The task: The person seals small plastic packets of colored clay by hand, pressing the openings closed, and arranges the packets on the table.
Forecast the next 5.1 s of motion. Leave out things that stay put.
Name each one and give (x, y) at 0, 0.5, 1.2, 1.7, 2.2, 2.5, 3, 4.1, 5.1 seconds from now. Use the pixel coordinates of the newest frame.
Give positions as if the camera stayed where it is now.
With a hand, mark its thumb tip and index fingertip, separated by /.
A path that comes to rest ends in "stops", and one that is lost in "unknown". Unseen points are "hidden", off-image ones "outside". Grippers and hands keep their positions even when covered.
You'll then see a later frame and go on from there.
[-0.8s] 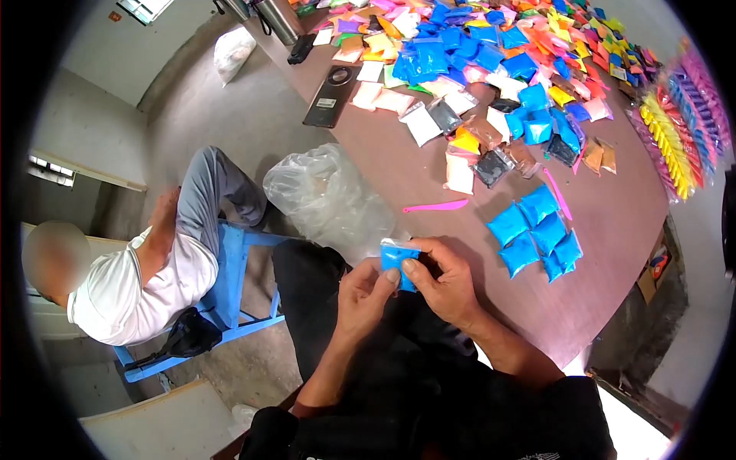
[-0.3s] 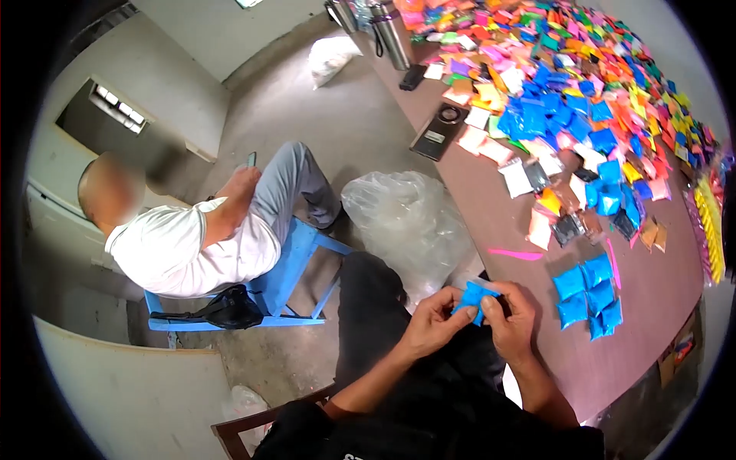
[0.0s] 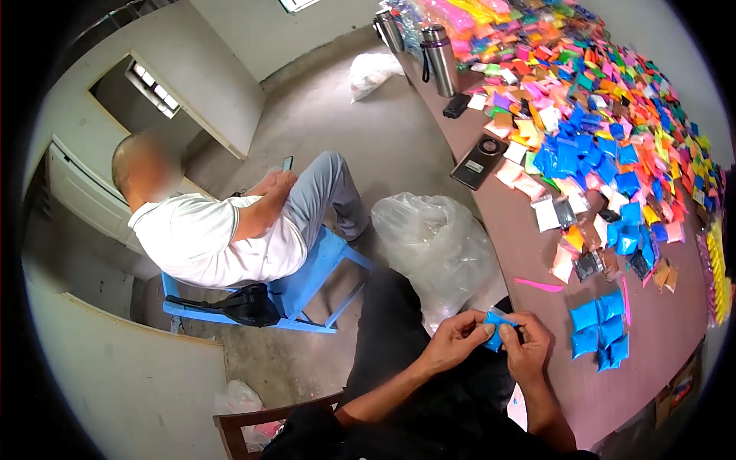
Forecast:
small blue clay packet: (496, 329) (491, 333) (497, 333) (514, 328) (523, 329) (528, 325) (526, 324) (540, 321) (527, 320)
left hand: (490, 328)/(495, 324) (487, 324)/(493, 323) (496, 322)/(501, 321) (506, 319)/(510, 317) (520, 327)/(520, 324) (526, 330)/(526, 332) (526, 332)/(522, 329) (540, 310)/(539, 312) (527, 309)/(529, 311)
right hand: (504, 327)/(505, 323) (502, 330)/(504, 326) (509, 327)/(512, 324) (523, 325)/(525, 319) (534, 324)/(529, 321) (541, 320)/(537, 312) (535, 323)/(532, 314) (545, 317)/(546, 307) (539, 316)/(539, 312)

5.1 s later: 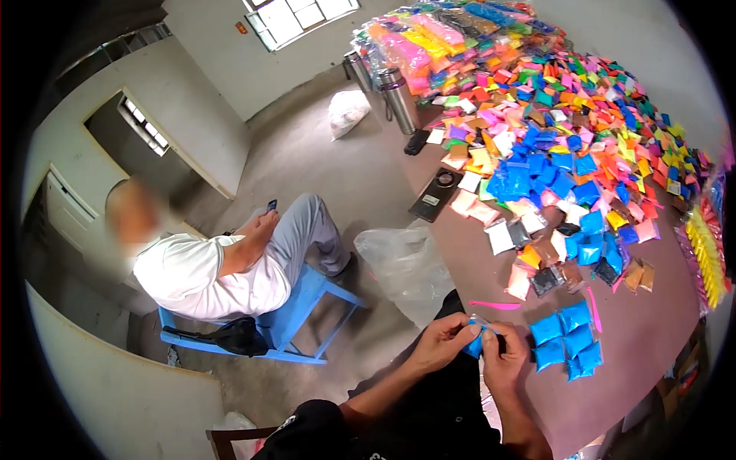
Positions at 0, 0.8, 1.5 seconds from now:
left hand: (475, 328)/(479, 329) (474, 339)/(477, 339) (464, 349)/(462, 346)

